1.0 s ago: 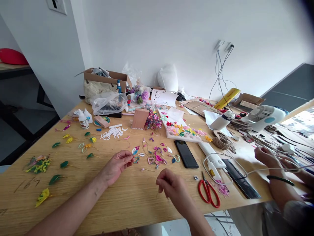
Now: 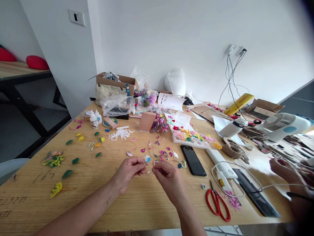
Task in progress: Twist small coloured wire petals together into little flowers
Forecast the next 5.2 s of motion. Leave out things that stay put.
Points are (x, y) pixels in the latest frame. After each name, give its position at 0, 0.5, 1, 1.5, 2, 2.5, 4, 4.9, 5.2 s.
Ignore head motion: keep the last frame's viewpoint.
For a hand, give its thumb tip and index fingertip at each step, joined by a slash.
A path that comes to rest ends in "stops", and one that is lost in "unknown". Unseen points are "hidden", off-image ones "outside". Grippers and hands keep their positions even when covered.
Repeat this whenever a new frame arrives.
blue and white wire flower: (148, 159) (148, 161) (148, 162) (151, 173) (143, 161) (146, 161) (144, 163) (151, 185) (147, 160)
left hand: (148, 164)/(147, 167) (148, 166)/(147, 168) (149, 165)/(147, 169) (150, 174)/(150, 177) (141, 163)/(142, 168) (142, 165)/(142, 169) (141, 167)/(141, 173) unknown
right hand: (154, 169)/(152, 173) (152, 163)/(151, 168) (152, 163)/(151, 168) (149, 162)/(149, 167) (144, 170)/(142, 176) (147, 164)/(149, 170) (143, 175)/(143, 184) (150, 174)/(153, 183) (148, 169)/(150, 175)

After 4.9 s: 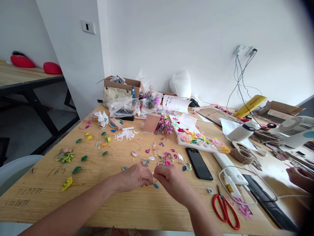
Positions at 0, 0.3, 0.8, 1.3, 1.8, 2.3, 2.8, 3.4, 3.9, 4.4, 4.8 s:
blue and white wire flower: (155, 184) (151, 160) (151, 158) (150, 156) (151, 156) (151, 156) (152, 158) (152, 158) (147, 157) (146, 163) (146, 163)
right hand: (154, 173)/(157, 183) (152, 168)/(154, 175) (151, 164)/(153, 169) (149, 162)/(150, 164) (148, 161)/(148, 165) (148, 162)/(147, 166) (150, 166)/(147, 173) (153, 181)/(148, 184) unknown

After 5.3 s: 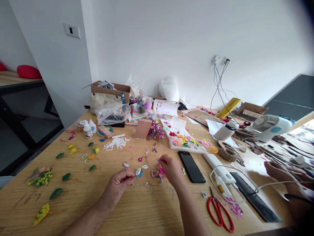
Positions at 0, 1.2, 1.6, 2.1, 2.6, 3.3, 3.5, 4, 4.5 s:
left hand: (137, 178)/(137, 182) (132, 173)/(136, 175) (132, 175)/(136, 176) (133, 175)/(138, 177) (133, 173)/(136, 174) (135, 177)/(135, 180) (137, 180)/(140, 184) (134, 177)/(134, 183) (137, 182)/(136, 187)
right hand: (162, 161)/(159, 164) (141, 174)/(140, 175) (135, 173)/(133, 177) (137, 172)/(136, 176) (136, 179)/(135, 184) (142, 181)/(143, 191) (142, 192)/(141, 204) (140, 190)/(141, 202) (144, 181)/(146, 190)

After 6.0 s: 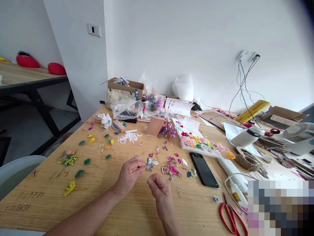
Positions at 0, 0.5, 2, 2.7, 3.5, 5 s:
blue and white wire flower: (149, 165) (149, 164) (150, 166) (152, 167) (159, 165) (160, 167)
blue wire petal: hidden hidden (157, 163) (163, 162) (163, 166) (162, 168)
left hand: (146, 166)/(149, 169) (145, 166)/(147, 169) (149, 170)/(150, 175) (152, 176)/(150, 181) (157, 167)/(155, 175) (160, 172)/(157, 170)
right hand: (150, 179)/(152, 189) (175, 183)/(174, 172) (153, 166)/(155, 171) (159, 164)/(160, 171) (158, 168)/(159, 173) (159, 170)/(160, 171)

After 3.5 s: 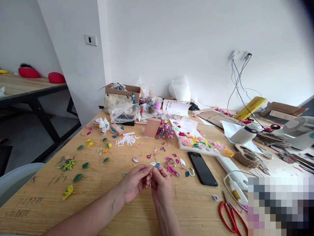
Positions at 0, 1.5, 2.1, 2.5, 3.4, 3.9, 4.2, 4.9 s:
blue and white wire flower: (154, 165) (155, 166) (151, 164) (157, 183) (152, 166) (151, 165) (151, 168) (156, 180)
left hand: (152, 167)/(150, 175) (154, 171)/(152, 170) (149, 166)/(151, 166) (154, 182)/(156, 185) (148, 171)/(148, 172) (148, 170)/(149, 173) (148, 173)/(149, 177) (154, 184)/(155, 187)
right hand: (153, 167)/(154, 173) (154, 169)/(155, 171) (150, 171)/(148, 176) (158, 169)/(157, 175) (154, 173)/(156, 180) (149, 180)/(147, 188) (162, 182)/(158, 182) (152, 175)/(153, 178)

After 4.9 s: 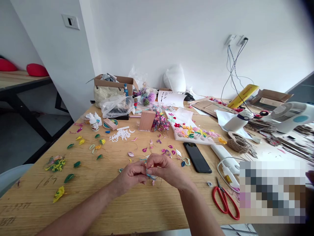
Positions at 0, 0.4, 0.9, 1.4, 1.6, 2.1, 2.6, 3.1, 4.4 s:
blue and white wire flower: (152, 175) (149, 173) (150, 184) (152, 185) (152, 185) (152, 185) (149, 174) (154, 181) (147, 173)
left hand: (150, 179)/(151, 181) (147, 176)/(148, 179) (148, 185)/(148, 192) (149, 188)/(150, 194) (149, 188)/(151, 194) (149, 187)/(150, 193) (147, 177)/(147, 184) (151, 183)/(154, 186) (148, 175)/(147, 180)
right hand: (146, 171)/(148, 173) (152, 170)/(154, 173) (153, 192)/(156, 202) (176, 195)/(173, 193) (192, 183)/(187, 181) (174, 164)/(174, 164) (177, 157)/(175, 156) (179, 156)/(178, 156) (180, 157)/(178, 157)

